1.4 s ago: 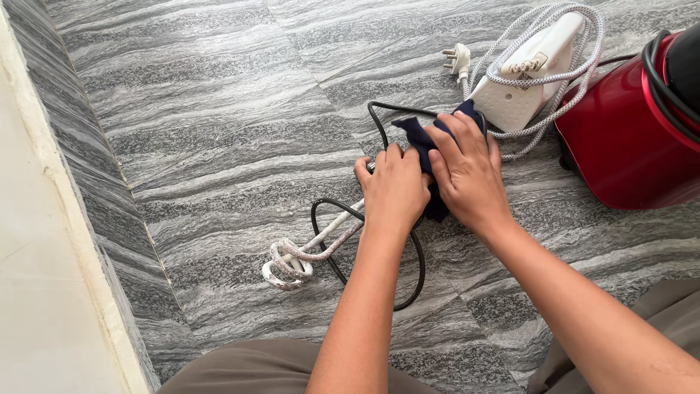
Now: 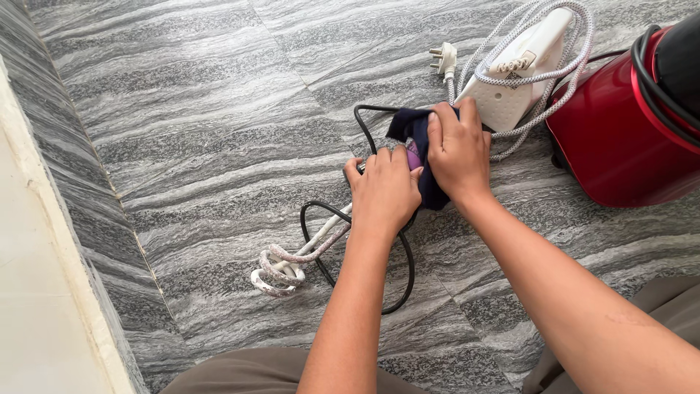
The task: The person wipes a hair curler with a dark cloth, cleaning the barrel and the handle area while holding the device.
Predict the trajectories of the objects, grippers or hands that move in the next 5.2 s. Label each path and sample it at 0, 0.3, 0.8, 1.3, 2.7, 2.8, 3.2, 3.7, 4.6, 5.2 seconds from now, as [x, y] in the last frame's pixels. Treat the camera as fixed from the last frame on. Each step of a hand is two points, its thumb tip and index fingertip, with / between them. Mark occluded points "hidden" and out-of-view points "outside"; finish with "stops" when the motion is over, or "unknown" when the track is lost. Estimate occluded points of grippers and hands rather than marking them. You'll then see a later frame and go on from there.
purple and white corded curler with coiled metal rod: [409, 160] [418, 153] [402, 112] hidden [309, 92] [318, 92] [315, 105] [312, 94] [281, 89] [278, 98]
dark navy cloth: [421, 142] [443, 125] [438, 68] [296, 61] [419, 13] [424, 11] [326, 40] outside outside [296, 54]
left hand: [418, 171]/[400, 156] [428, 176]/[401, 152] [425, 155]/[390, 120] [426, 107]/[384, 59] [272, 51]/[265, 24] [268, 69]/[281, 33] [209, 97]/[282, 19] [223, 72]/[288, 18] [220, 70]/[277, 24] [224, 76]/[276, 23]
right hand: [433, 119]/[434, 115] [465, 88]/[458, 105] [460, 0]/[449, 16] [364, 37]/[338, 6] unknown

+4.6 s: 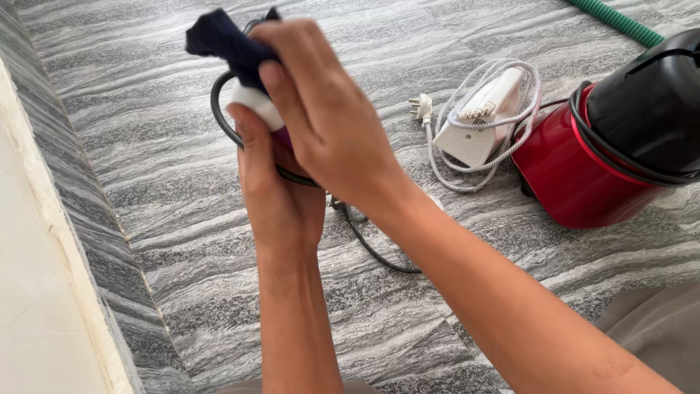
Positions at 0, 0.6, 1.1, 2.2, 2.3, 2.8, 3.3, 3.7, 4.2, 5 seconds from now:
purple and white corded curler with coiled metal rod: [280, 134] [277, 140] [303, 142] [323, 133] [323, 130] [322, 134] [330, 139] [353, 222] [320, 258] [336, 243]
dark navy cloth: [238, 53] [294, 108] [331, 111] [364, 133] [359, 122] [364, 133] [364, 127] [358, 166] [313, 215] [334, 183]
left hand: [233, 120]/[278, 85] [236, 124]/[277, 84] [213, 128]/[249, 74] [233, 128]/[259, 74] [236, 126]/[262, 72] [232, 129]/[263, 80] [242, 138]/[276, 87] [304, 200]/[301, 187] [262, 237]/[277, 241] [264, 229]/[277, 231]
right hand: [266, 75]/[250, 45] [295, 139]/[297, 80] [325, 143]/[342, 119] [355, 76]/[350, 95] [349, 67]/[350, 84] [367, 81]/[359, 100] [369, 96]/[361, 99] [355, 162]/[361, 158] [318, 236]/[319, 211] [344, 176]/[347, 176]

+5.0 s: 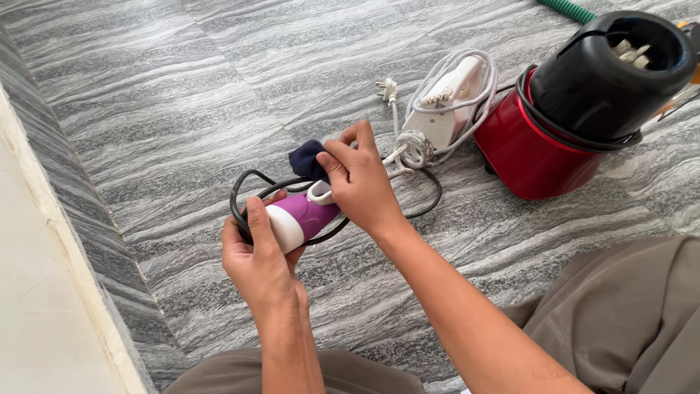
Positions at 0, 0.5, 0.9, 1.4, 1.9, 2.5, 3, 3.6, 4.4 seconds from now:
dark navy cloth: [311, 161] [295, 160] [324, 151] [303, 158] [320, 149] [310, 169] [310, 167] [302, 156] [312, 161]
right hand: [319, 153]/[323, 154] [310, 139]/[319, 160] [326, 116]/[336, 146] [314, 147]/[320, 158] [321, 135]/[331, 143] [311, 137]/[323, 165] [309, 137]/[324, 172] [309, 163]/[319, 165] [315, 128]/[329, 156]

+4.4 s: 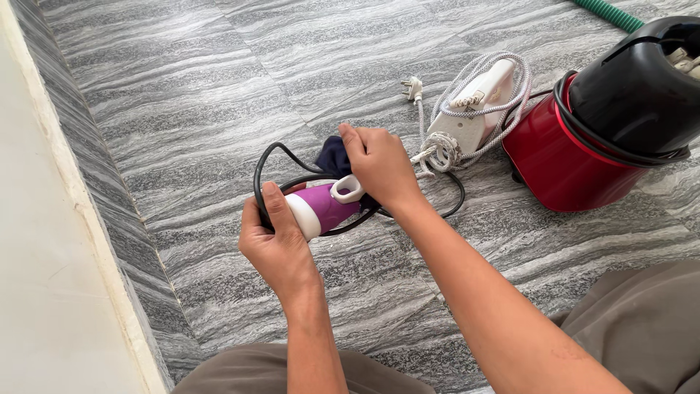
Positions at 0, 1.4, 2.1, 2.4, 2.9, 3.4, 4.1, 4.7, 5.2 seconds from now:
purple and white corded curler with coiled metal rod: [334, 204] [334, 203] [302, 217] [303, 213] [331, 191] [377, 167] [394, 149] [307, 171] [391, 157]
dark navy cloth: [335, 160] [326, 162] [296, 181] [306, 174] [344, 152] [320, 166] [284, 106] [312, 102] [284, 144]
left hand: [267, 185]/[293, 198] [272, 183]/[298, 194] [269, 187]/[293, 196] [263, 184]/[293, 191] [243, 186]/[286, 180] [274, 200]/[284, 186] [291, 194]/[278, 164] [345, 172]/[295, 142] [325, 178]/[295, 145]
right hand: [340, 126]/[352, 155] [344, 139]/[347, 152] [304, 195]/[305, 177] [309, 193]/[310, 177] [360, 158]/[355, 146] [267, 204]/[261, 180] [274, 109]/[276, 89] [321, 93]/[328, 105] [275, 180]/[292, 133]

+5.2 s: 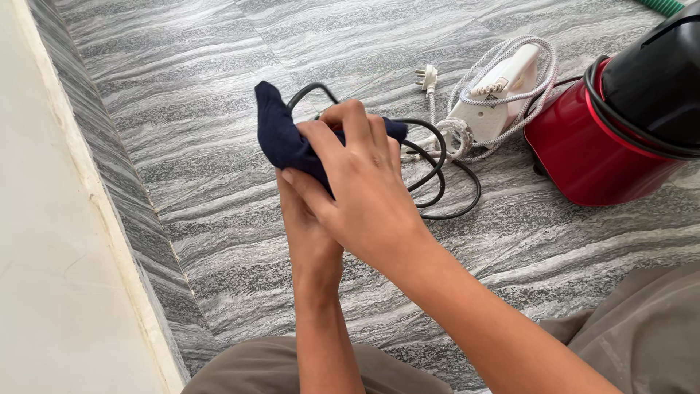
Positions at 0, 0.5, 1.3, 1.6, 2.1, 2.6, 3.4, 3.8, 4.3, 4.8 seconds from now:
purple and white corded curler with coiled metal rod: [407, 151] [397, 155] [380, 152] [315, 195] [346, 192] [349, 180] [347, 212] [341, 230] [340, 241] [340, 250]
dark navy cloth: [293, 140] [279, 119] [256, 181] [252, 152] [257, 125] [329, 140] [348, 173] [341, 210] [360, 226] [370, 272]
left hand: [337, 175]/[305, 140] [347, 163]/[279, 130] [317, 166]/[284, 139] [347, 188]/[290, 142] [293, 170]/[294, 148] [291, 168]/[305, 163] [302, 185]/[306, 186] [307, 191]/[311, 180] [297, 179]/[307, 186] [303, 202]/[314, 171]
right hand: [284, 179]/[302, 128] [261, 144]/[290, 137] [257, 194]/[252, 173] [250, 164]/[255, 148] [268, 146]/[252, 130] [308, 86]/[340, 128] [333, 109]/[356, 156] [309, 143]/[331, 183] [345, 154]/[360, 199] [369, 207]/[363, 235]

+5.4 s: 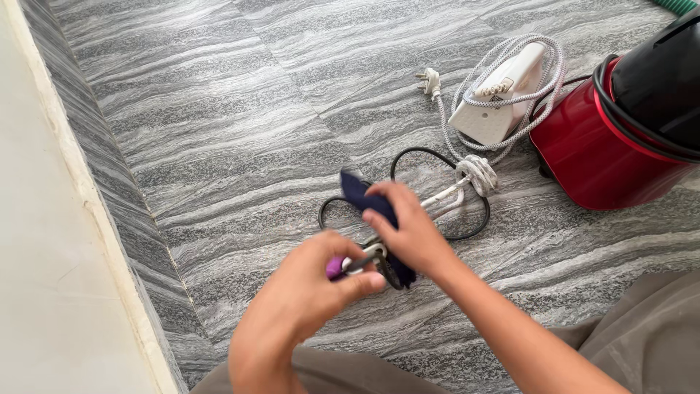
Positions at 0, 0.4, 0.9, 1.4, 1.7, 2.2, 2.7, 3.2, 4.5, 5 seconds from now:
purple and white corded curler with coiled metal rod: [357, 258] [361, 247] [358, 243] [360, 237] [360, 238] [359, 228] [360, 230] [356, 236] [366, 237] [369, 249]
dark navy cloth: [372, 208] [358, 224] [360, 226] [376, 218] [367, 213] [388, 201] [392, 198] [362, 209] [390, 206] [366, 223]
left hand: [367, 271]/[357, 268] [363, 269]/[325, 240] [347, 258]/[333, 228] [348, 257]/[334, 210] [347, 256]/[346, 221] [346, 254]/[343, 222] [343, 253]/[342, 222] [357, 260]/[340, 214] [348, 218]/[361, 185] [376, 245]/[364, 229]
right hand: [368, 215]/[372, 198] [370, 220]/[367, 211] [384, 235]/[375, 219] [392, 209]/[382, 202] [379, 218]/[372, 209] [403, 190]/[388, 191] [411, 191]/[398, 190] [385, 219]/[365, 213] [407, 191]/[395, 183] [383, 225]/[367, 216]

